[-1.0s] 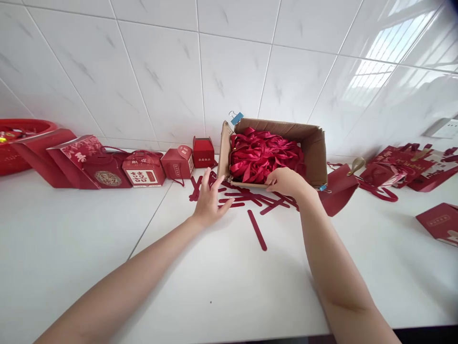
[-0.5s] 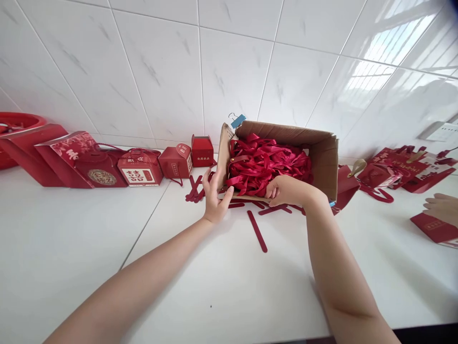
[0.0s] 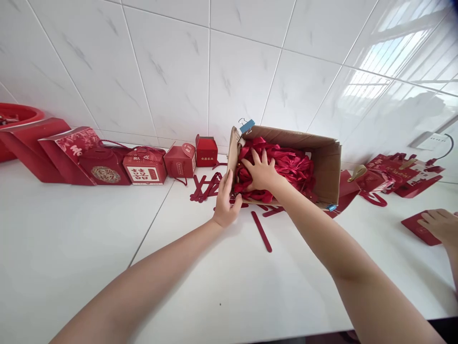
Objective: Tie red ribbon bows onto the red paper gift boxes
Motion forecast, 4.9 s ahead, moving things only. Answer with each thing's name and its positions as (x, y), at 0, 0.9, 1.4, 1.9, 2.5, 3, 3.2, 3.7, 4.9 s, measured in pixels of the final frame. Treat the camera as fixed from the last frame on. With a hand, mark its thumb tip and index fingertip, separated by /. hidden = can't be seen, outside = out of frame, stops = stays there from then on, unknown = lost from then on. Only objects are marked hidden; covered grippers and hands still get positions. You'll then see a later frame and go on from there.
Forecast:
pile of red satin ribbons: (278, 172) (289, 175) (294, 173) (296, 174) (296, 177) (306, 173) stops
right hand: (246, 190)/(243, 159) (303, 183)/(291, 176) (254, 190)/(242, 171) (264, 162)/(263, 161) (287, 167)/(290, 161) (248, 183)/(244, 180) (253, 181)/(252, 182) (251, 185)/(248, 187) (234, 186)/(235, 181)

